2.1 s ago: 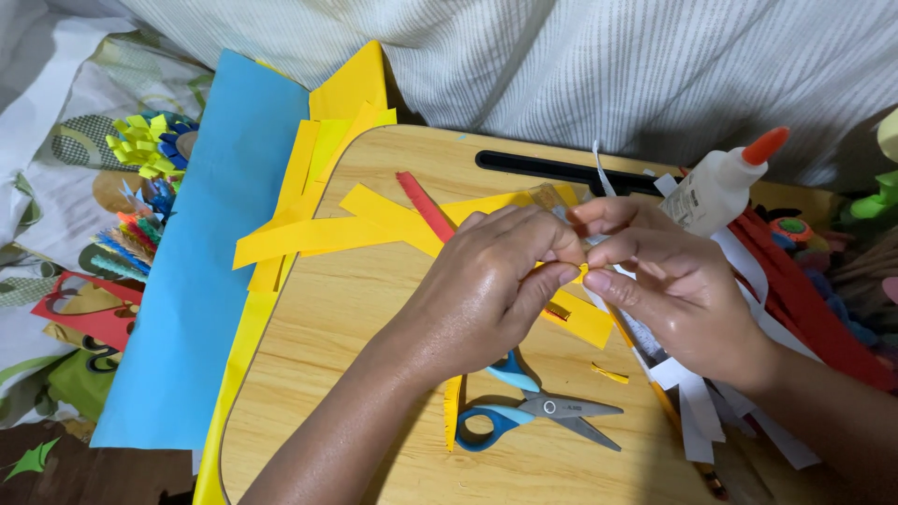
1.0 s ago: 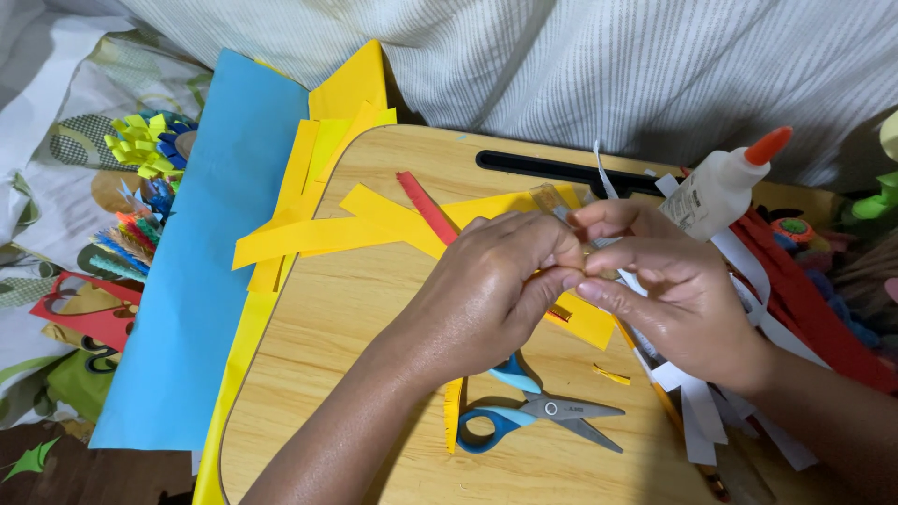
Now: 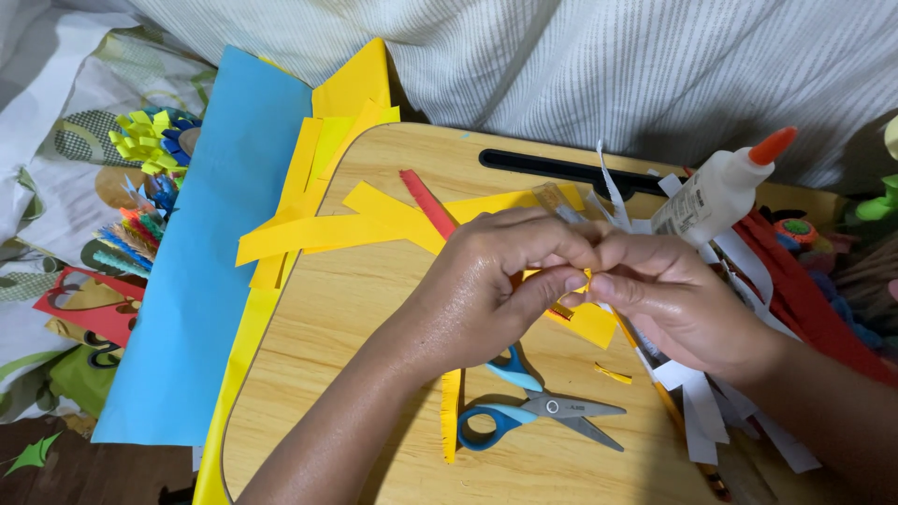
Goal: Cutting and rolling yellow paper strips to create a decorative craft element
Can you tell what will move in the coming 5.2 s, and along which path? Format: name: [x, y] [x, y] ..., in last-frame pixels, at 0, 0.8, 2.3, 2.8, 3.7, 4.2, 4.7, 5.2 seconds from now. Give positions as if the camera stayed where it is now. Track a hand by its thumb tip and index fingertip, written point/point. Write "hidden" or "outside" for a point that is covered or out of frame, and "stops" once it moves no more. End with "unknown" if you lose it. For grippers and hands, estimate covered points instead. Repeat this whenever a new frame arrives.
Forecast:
fringed yellow paper strip: [586, 278] [567, 265] [589, 278] [582, 281] [589, 290] [588, 269] [575, 257] [582, 262]
left hand: [585, 273]/[593, 271] [574, 278]/[578, 262] [587, 274]/[574, 280] [586, 277]/[589, 276] [597, 284]/[595, 287] [583, 271]/[577, 274] [578, 263]/[573, 254] [580, 268]/[572, 269]
right hand: [592, 287]/[580, 288] [594, 278]/[587, 267] [595, 286]/[583, 284] [584, 287]/[569, 292] [594, 287]/[567, 291] [585, 286]/[586, 284] [596, 266]/[592, 261] [594, 274]/[588, 268]

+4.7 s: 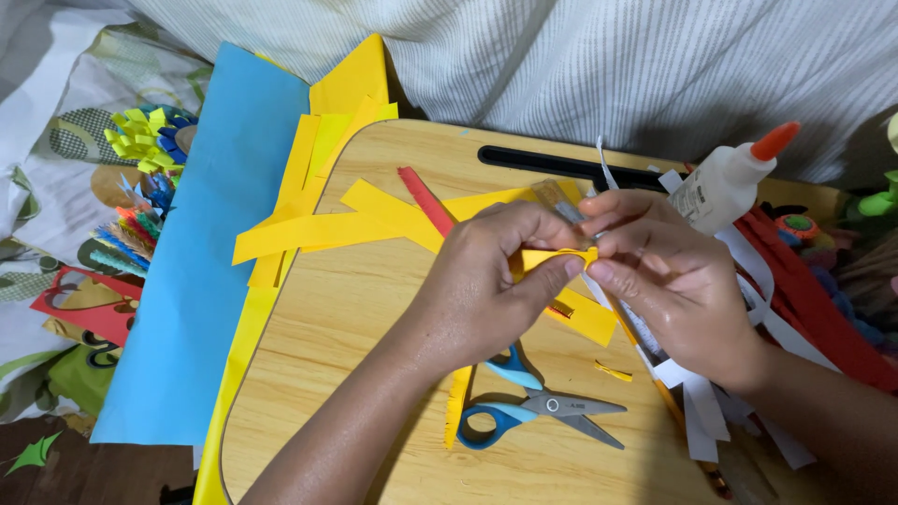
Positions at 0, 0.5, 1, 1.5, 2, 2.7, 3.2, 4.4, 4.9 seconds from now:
fringed yellow paper strip: [575, 255] [583, 261] [586, 267] [583, 290] [580, 274] [579, 268] [584, 281] [576, 267] [582, 260]
left hand: [579, 262]/[574, 253] [581, 267]/[572, 268] [580, 265]/[570, 272] [591, 289]/[593, 283] [579, 276]/[572, 279] [569, 265]/[562, 268] [584, 272]/[571, 283] [567, 266]/[560, 267] [576, 265]/[559, 267]
right hand: [597, 264]/[593, 259] [595, 273]/[589, 266] [593, 278]/[589, 272] [590, 293]/[578, 298] [579, 292]/[577, 288] [589, 278]/[579, 275] [600, 278]/[588, 291] [581, 286]/[578, 263] [587, 273]/[591, 261]

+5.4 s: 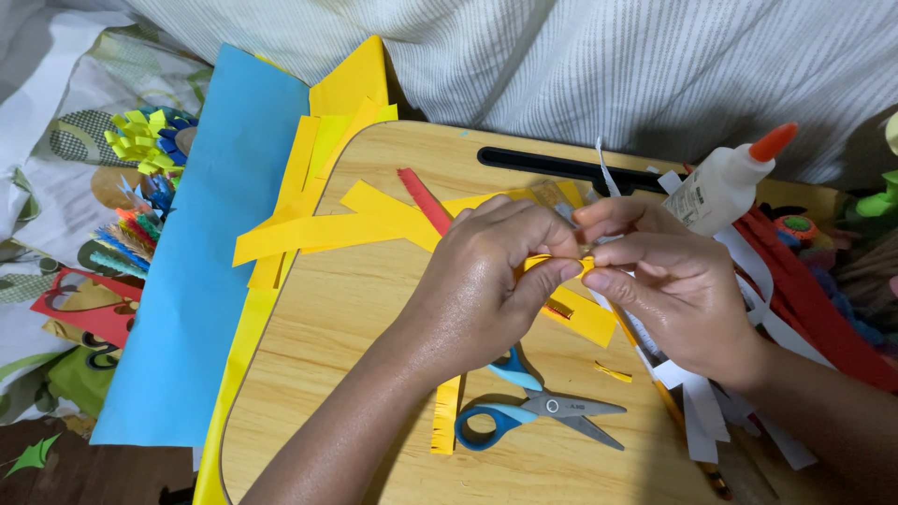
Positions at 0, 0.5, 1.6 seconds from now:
fringed yellow paper strip: [585, 264] [585, 285] [572, 268]
left hand: [574, 263]/[569, 264] [588, 275]/[601, 278] [567, 268]/[568, 272]
right hand: [591, 278]/[586, 269] [592, 291]/[579, 289] [575, 293]/[599, 235]

